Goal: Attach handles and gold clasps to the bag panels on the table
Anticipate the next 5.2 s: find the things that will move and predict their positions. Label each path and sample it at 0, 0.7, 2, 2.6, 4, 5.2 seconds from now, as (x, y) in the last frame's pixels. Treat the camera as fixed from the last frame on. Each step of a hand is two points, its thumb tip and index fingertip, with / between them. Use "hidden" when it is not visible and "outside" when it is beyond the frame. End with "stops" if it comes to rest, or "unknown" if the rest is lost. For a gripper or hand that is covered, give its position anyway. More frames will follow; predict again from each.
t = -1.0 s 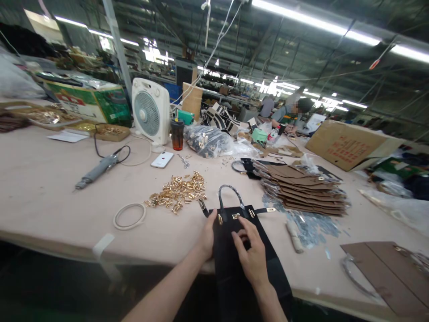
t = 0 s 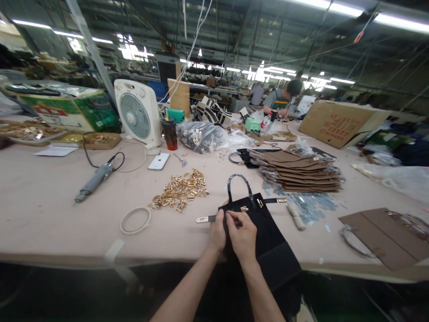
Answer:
black and tan bag panel with handle: (261, 249) (289, 249) (265, 265) (259, 258) stops
left hand: (222, 208)/(230, 204) (260, 233)/(254, 210) (233, 218)/(229, 217) (226, 214)/(221, 205) (245, 214)/(247, 214) (244, 212)/(248, 211)
right hand: (230, 215)/(227, 213) (250, 242)/(254, 219) (272, 217)/(270, 220) (269, 214)/(273, 208) (253, 210)/(250, 211) (254, 214)/(249, 212)

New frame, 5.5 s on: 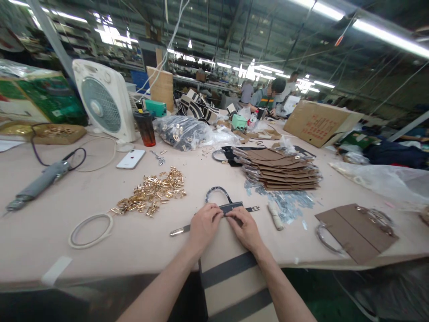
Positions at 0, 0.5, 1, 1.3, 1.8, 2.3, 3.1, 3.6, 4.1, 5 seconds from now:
black and tan bag panel with handle: (229, 267) (231, 267) (235, 264) (241, 261) (238, 268) (237, 267) (234, 266) (233, 267) (232, 268) (240, 263)
square metal backing plate: hidden hidden hidden hidden (284, 216) (234, 212) (224, 214) (223, 215) stops
left hand: (221, 213)/(224, 214) (221, 210)/(221, 214) (224, 212)/(223, 212) (230, 219)/(227, 207) (229, 223)/(227, 209) (232, 225)/(227, 209) (231, 222)/(226, 210) (229, 223)/(226, 210) (227, 221)/(226, 209) (232, 220)/(225, 206)
right hand: (230, 218)/(226, 216) (229, 217)/(226, 217) (230, 219)/(229, 216) (272, 213)/(268, 209) (284, 217)/(283, 215) (238, 210)/(236, 208) (227, 213)/(225, 214) (228, 215)/(224, 216) (227, 214)/(224, 211) (307, 224)/(307, 225)

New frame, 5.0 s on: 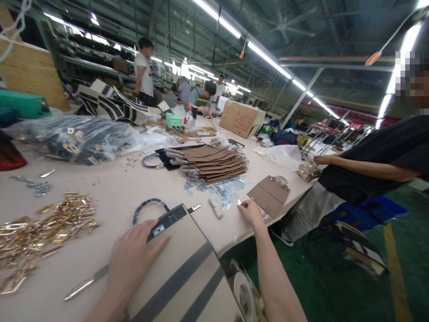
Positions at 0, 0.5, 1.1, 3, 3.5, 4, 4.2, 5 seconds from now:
black and tan bag panel with handle: (180, 277) (178, 283) (182, 283) (179, 286) (176, 295) (173, 296) (173, 295) (163, 301)
narrow metal backing plate: (239, 202) (239, 204) (190, 210) (184, 218) stops
narrow metal backing plate: hidden hidden hidden hidden hidden hidden (216, 198) (132, 251)
left hand: (167, 233)/(159, 220) (182, 229)/(179, 216) (186, 221)/(182, 221) (167, 245)/(167, 227) (133, 267)/(130, 255) (131, 261)/(128, 260) (132, 261)/(129, 260) (135, 265)/(128, 253)
right hand: (240, 205)/(241, 205) (239, 205)/(239, 204) (190, 210)/(191, 207) unknown

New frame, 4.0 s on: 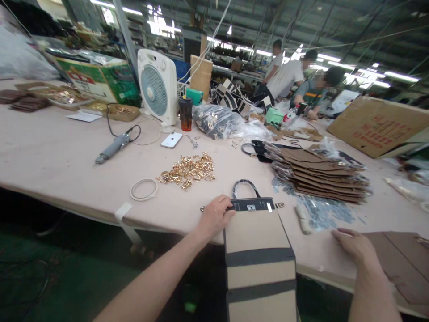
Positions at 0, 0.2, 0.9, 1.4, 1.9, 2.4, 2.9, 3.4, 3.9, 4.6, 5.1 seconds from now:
tape-wrapped hand tool: (304, 220) (304, 220) (304, 220) (304, 220) (304, 220) (305, 212) (289, 210) (280, 205) (280, 205) (279, 200) (277, 201)
narrow metal backing plate: hidden (312, 209) (231, 205) stops
left hand: (233, 211)/(233, 209) (234, 211)/(233, 209) (235, 215)/(233, 205) (234, 215)/(234, 203) (265, 223)/(274, 210) (272, 221)/(272, 212) (271, 220)/(273, 211) (270, 220)/(272, 210) (271, 222)/(267, 199) stops
right hand: (334, 228)/(341, 229) (308, 213)/(310, 210) (232, 207)/(231, 205) (234, 207)/(233, 203) (322, 214)/(321, 217) (305, 206)/(304, 204) (302, 200)/(301, 201) (292, 193)/(289, 193) (289, 187)/(287, 186) (289, 180)/(283, 181) (286, 185)/(278, 186)

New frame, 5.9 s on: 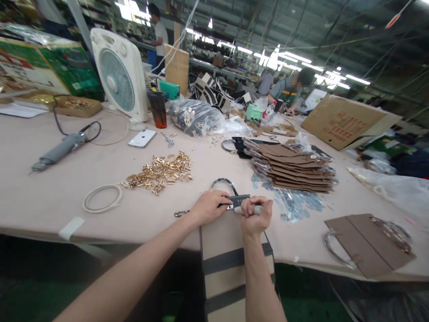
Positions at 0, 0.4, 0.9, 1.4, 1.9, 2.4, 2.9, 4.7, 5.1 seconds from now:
tape-wrapped hand tool: (249, 210) (243, 210) (233, 199) (237, 194) (226, 196) (231, 193) (228, 198) (223, 202) (222, 197)
left hand: (228, 206)/(234, 205) (227, 207)/(232, 205) (226, 207)/(231, 207) (229, 211)/(231, 201) (228, 208)/(229, 205) (229, 209)/(230, 202) (229, 209)/(230, 202) (227, 217)/(228, 205) (229, 218)/(227, 204)
right hand: (271, 200)/(252, 203) (263, 202)/(247, 206) (242, 189)/(232, 197) (248, 174)/(242, 183) (230, 181)/(226, 193) (238, 170)/(235, 180) (231, 175)/(228, 186) (231, 185)/(229, 198) (225, 176)/(223, 188)

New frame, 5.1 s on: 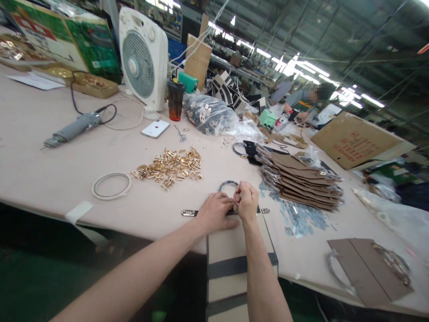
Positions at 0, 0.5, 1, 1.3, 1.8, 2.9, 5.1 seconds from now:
black and tan bag panel with handle: (235, 265) (236, 267) (236, 269) (237, 269) (235, 267) (236, 266) (252, 262)
tape-wrapped hand tool: (237, 203) (249, 208) (238, 211) (265, 223) (224, 222) (213, 206) hidden
left hand: (237, 224)/(237, 210) (238, 224)/(238, 213) (238, 224)/(237, 212) (226, 219)/(231, 201) (216, 213)/(223, 207) (219, 227)/(216, 209) (219, 241)/(227, 232)
right hand: (241, 182)/(237, 194) (254, 195)/(247, 208) (247, 195)/(243, 208) (284, 207)/(272, 215) (242, 209)/(231, 220) (218, 183)/(214, 196) unknown

